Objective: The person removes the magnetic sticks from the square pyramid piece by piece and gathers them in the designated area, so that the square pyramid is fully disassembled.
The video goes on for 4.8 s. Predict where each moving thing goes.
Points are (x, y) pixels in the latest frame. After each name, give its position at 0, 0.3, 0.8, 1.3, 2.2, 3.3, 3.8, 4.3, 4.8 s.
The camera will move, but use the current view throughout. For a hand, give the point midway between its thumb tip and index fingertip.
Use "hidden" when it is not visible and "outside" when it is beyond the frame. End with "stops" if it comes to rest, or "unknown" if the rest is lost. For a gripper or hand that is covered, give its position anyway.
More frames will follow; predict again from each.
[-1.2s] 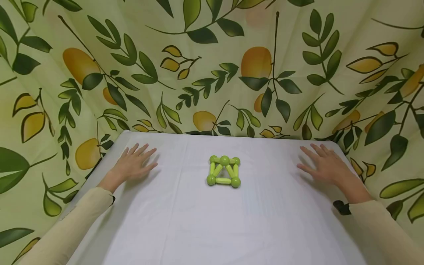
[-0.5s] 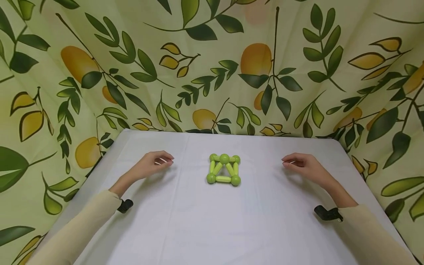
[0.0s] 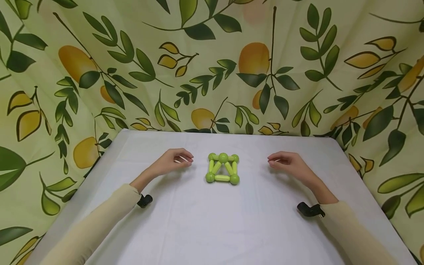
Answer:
left hand: (192, 162) (202, 166) (214, 169) (216, 172) stops
right hand: (273, 162) (262, 161) (246, 158) (232, 158) (223, 160) (223, 161) (223, 160) (223, 160) (224, 157)

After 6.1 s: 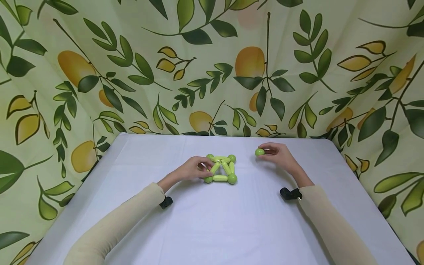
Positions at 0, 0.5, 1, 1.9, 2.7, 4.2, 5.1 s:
green magnetic ball: (260, 152) (257, 146) (254, 144) stops
right hand: (262, 154) (260, 146) (256, 144) (267, 143) (252, 156) (228, 163) (232, 157)

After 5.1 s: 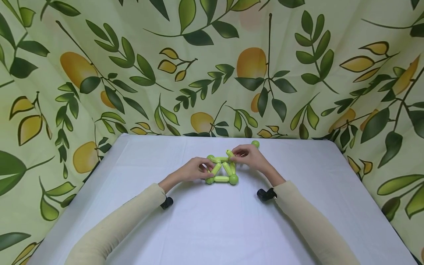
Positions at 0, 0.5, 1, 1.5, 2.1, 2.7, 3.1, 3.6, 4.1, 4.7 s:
light green magnetic stick: (231, 155) (242, 155) (253, 156) (263, 156) (276, 156) (287, 160) stops
right hand: (233, 158) (243, 157) (255, 158) (266, 158) (280, 158) (291, 162) (293, 163) (293, 163) (294, 156) (277, 160)

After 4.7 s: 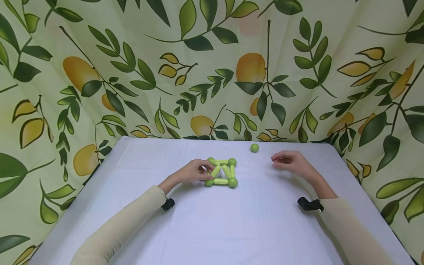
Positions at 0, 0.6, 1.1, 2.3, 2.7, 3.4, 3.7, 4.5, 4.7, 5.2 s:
light green magnetic stick: (227, 172) (227, 172) (227, 172) (227, 171) (227, 171) (228, 171) (229, 171) (247, 167) (255, 167) (270, 166)
right hand: (276, 163) (251, 170) (236, 172) (229, 176) (229, 176) (230, 176) (231, 175) (252, 171) (259, 171) (275, 170)

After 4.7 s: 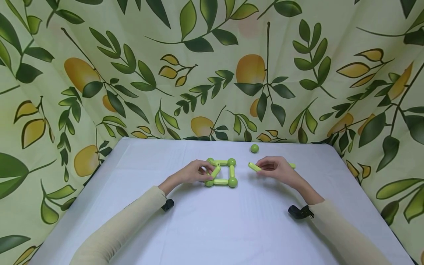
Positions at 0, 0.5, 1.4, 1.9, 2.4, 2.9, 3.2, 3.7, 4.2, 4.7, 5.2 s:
light green magnetic stick: (255, 167) (270, 166) (292, 170) (293, 173) stops
right hand: (259, 171) (275, 171) (300, 173) (300, 175) (297, 175) (297, 176) (297, 174) (291, 165) (276, 163) (262, 164) (241, 167)

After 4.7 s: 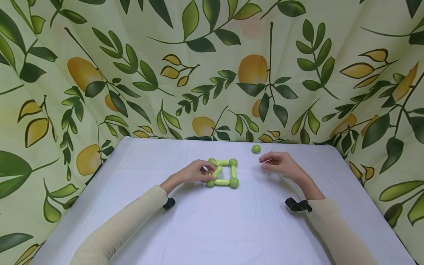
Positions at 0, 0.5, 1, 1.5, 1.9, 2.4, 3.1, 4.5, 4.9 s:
light green magnetic stick: (217, 172) (217, 172) (217, 172) (217, 172) (217, 173) (217, 173) (218, 173) (246, 167) (257, 168)
right hand: (263, 164) (243, 167) (231, 170) (225, 169) (222, 171) (222, 171) (222, 172) (252, 167) (262, 171)

